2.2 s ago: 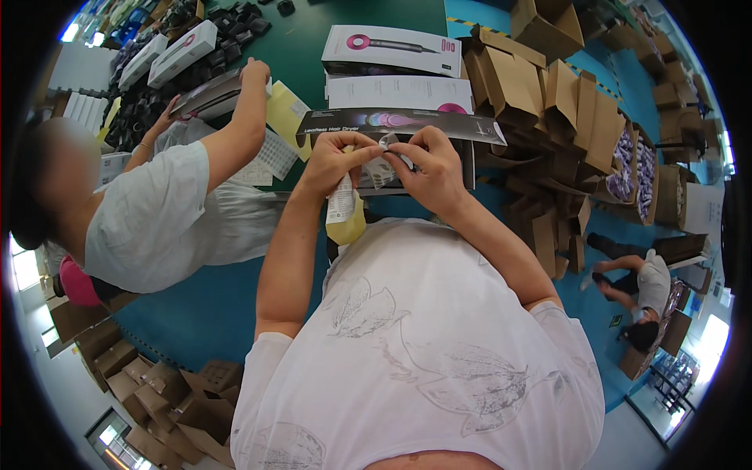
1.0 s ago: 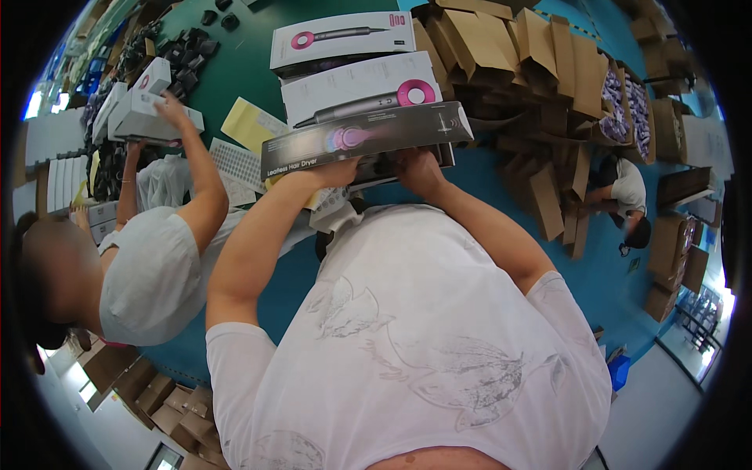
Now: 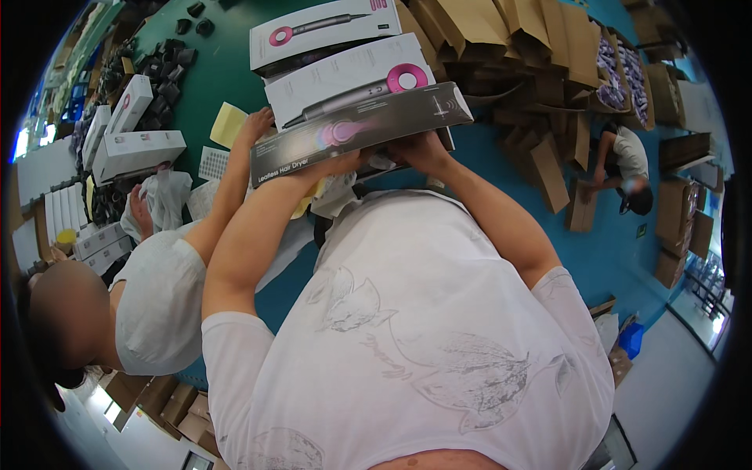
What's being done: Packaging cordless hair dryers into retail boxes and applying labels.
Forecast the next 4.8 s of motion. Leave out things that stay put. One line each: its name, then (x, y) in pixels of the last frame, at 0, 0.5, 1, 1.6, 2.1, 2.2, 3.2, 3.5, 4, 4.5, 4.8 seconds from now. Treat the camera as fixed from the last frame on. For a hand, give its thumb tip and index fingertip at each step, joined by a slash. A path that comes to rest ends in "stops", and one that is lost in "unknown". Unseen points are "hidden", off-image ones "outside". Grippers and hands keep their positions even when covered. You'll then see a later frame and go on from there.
white and black hair dryer retail box: (364, 136) (367, 136) (367, 138) (367, 140) (366, 139) (366, 138) (359, 137) (364, 145) (363, 151) (370, 157) (370, 154)
bunch of white and yellow label sheets: (330, 194) (330, 197) (330, 198) (331, 197) (332, 195) (332, 194) (297, 234) (296, 226) (297, 252) (314, 263) (314, 254)
left hand: (357, 141)/(363, 124) (360, 145)/(361, 132) (355, 150)/(356, 135) (353, 157)/(356, 139) (354, 152)/(357, 132) (350, 153)/(353, 132) (280, 167)/(273, 160) (265, 187)/(249, 186) (298, 207)/(273, 162) (320, 222)/(300, 187) (309, 206)/(297, 188)
right hand: (391, 145)/(387, 138) (383, 144)/(379, 129) (381, 143)/(379, 126) (377, 144)/(377, 127) (377, 140)/(379, 120) (377, 139)/(379, 119) (403, 137)/(399, 132) (452, 135)/(461, 135) (453, 132)/(455, 97) (457, 184)/(449, 151) (460, 159)/(461, 135)

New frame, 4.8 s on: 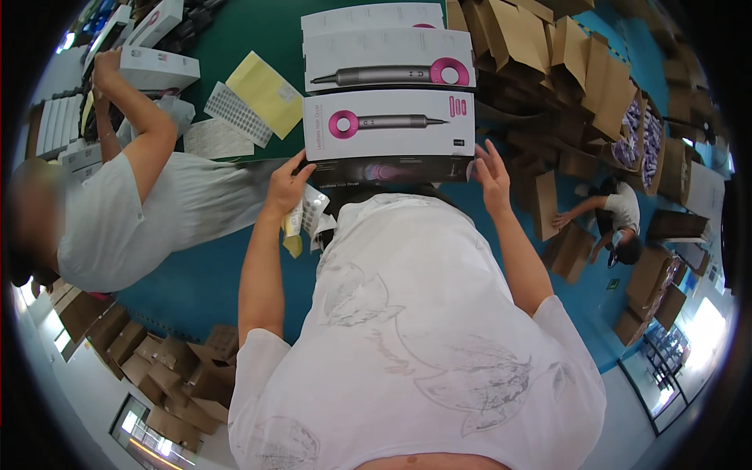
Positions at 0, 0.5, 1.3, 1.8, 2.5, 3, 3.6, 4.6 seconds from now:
white and black hair dryer retail box: (390, 134) (389, 138) (391, 138) (391, 136) (389, 126) (400, 127) (432, 139) (392, 118)
bunch of white and yellow label sheets: (304, 219) (304, 224) (304, 227) (308, 224) (310, 216) (301, 208) (320, 213) (284, 252)
left hand: (312, 168)/(305, 147) (313, 174)/(314, 160) (315, 179)/(320, 170) (320, 180)/(321, 168) (319, 174)/(306, 142) (322, 175)/(320, 136) (344, 166)/(343, 155) (305, 169)/(319, 168)
right hand: (474, 166)/(482, 144) (472, 164)/(473, 150) (474, 162)/(475, 148) (472, 160)/(473, 147) (463, 163)/(481, 127) (474, 172)/(494, 132) (516, 145)/(531, 131) (387, 174)/(381, 141)

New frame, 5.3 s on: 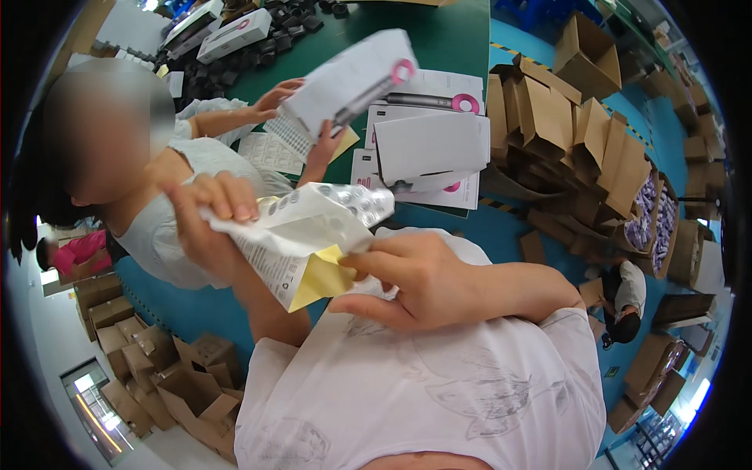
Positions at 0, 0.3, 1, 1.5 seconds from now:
bunch of white and yellow label sheets: (303, 239) (303, 195) (310, 206) (302, 218)
left hand: (164, 191)/(212, 214) (161, 255)/(215, 236) (201, 157)/(226, 207) (122, 199)/(152, 233)
right hand: (349, 312)/(354, 274) (323, 278)/(322, 228) (336, 230)/(334, 222) (394, 242)/(389, 225)

